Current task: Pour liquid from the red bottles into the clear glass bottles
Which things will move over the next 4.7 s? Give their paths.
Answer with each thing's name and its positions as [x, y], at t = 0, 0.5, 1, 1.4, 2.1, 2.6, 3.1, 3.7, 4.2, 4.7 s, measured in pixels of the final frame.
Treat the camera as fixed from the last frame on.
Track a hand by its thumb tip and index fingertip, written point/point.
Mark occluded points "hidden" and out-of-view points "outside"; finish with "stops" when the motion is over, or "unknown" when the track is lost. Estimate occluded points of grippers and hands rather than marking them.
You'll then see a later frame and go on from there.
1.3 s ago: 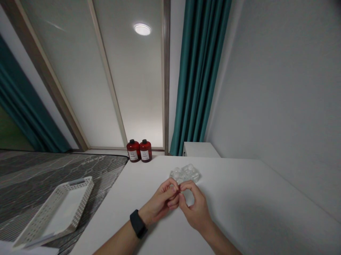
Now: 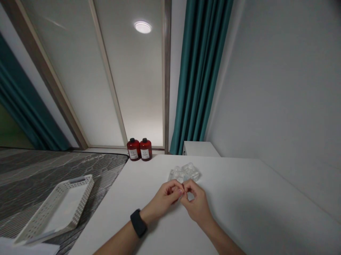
clear square glass bottle: [177, 176] [177, 176] [177, 176] [177, 176] [177, 176] [177, 176] [168, 188] [165, 188] [168, 185] [170, 184]
red bottle with black cap: [134, 149] [134, 149] [134, 149] [134, 149] [134, 149] [134, 149] [134, 149] [134, 149] [134, 152] [145, 158]
red bottle with black cap: [146, 149] [146, 149] [146, 149] [146, 149] [146, 149] [146, 149] [146, 149] [146, 149] [146, 150] [156, 161]
white pump dispenser top: [177, 169] [177, 169] [177, 169] [177, 169] [177, 169] [177, 169] [172, 175] stops
left hand: [184, 189]/[182, 194] [178, 182]/[176, 188] [172, 181]/[170, 186] [166, 184]/[164, 192] [163, 169]/[161, 173] [169, 176]/[170, 178] [175, 181]/[177, 176] [173, 182]/[173, 180] [142, 138]/[141, 135] [159, 151]/[155, 150]
right hand: [184, 194]/[186, 196] [183, 194]/[183, 198] [185, 191]/[182, 194] [185, 192]/[181, 194] [186, 184]/[182, 181] [187, 184]/[185, 173] [182, 187]/[179, 184] [176, 183]/[173, 181] [173, 192]/[173, 182] [174, 192]/[172, 181]

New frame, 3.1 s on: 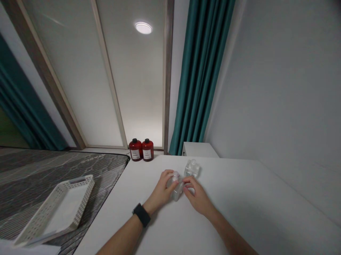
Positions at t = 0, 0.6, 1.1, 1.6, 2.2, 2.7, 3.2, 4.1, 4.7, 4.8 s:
clear square glass bottle: [176, 186] [173, 186] [174, 184] [176, 184] [178, 186] [183, 187] [181, 187] [183, 188] stops
red bottle with black cap: [136, 150] [136, 150] [137, 152] [147, 159] [149, 163] stops
red bottle with black cap: [148, 150] [148, 150] [148, 150] [158, 162] [161, 168] stops
white pump dispenser top: [176, 175] [175, 176] [174, 176] [174, 176] [177, 176] [180, 178] [178, 179] [183, 180] stops
left hand: [178, 180]/[180, 176] [177, 181]/[177, 180] [146, 139]/[144, 136] [162, 151]/[157, 151] [156, 160]/[159, 159] [182, 185]/[184, 181] [180, 186]/[181, 186] [182, 192]/[179, 182] stops
right hand: [185, 187]/[182, 184] [179, 183]/[176, 181] [176, 191]/[176, 181] [177, 192]/[175, 181] [179, 195]/[178, 182] [180, 200]/[178, 181] [178, 201]/[177, 182] [182, 186]/[180, 176] [182, 188]/[182, 173] [182, 186]/[183, 172]

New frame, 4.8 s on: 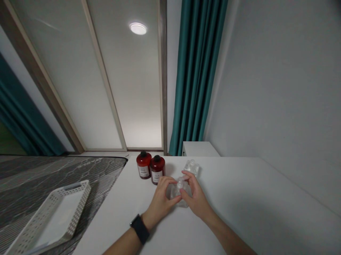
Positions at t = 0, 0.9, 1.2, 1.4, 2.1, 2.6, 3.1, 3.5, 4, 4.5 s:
white pump dispenser top: [181, 183] [180, 182] [180, 182] [180, 181] [181, 181] [180, 181] [186, 176] [189, 175] stops
right hand: [181, 189]/[181, 173] [179, 191]/[181, 172] [179, 190]/[181, 171] [180, 188]/[183, 170] [179, 191]/[182, 170] [178, 188]/[180, 174] [185, 178]/[183, 172] [186, 176]/[184, 171] [189, 174]/[188, 170] [193, 172]/[191, 171]

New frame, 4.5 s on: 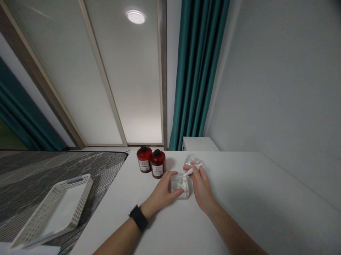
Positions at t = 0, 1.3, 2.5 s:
white pump dispenser top: [192, 169] [198, 167] [206, 164]
right hand: [193, 166]/[191, 165] [199, 162]/[194, 160] [205, 168]/[206, 164]

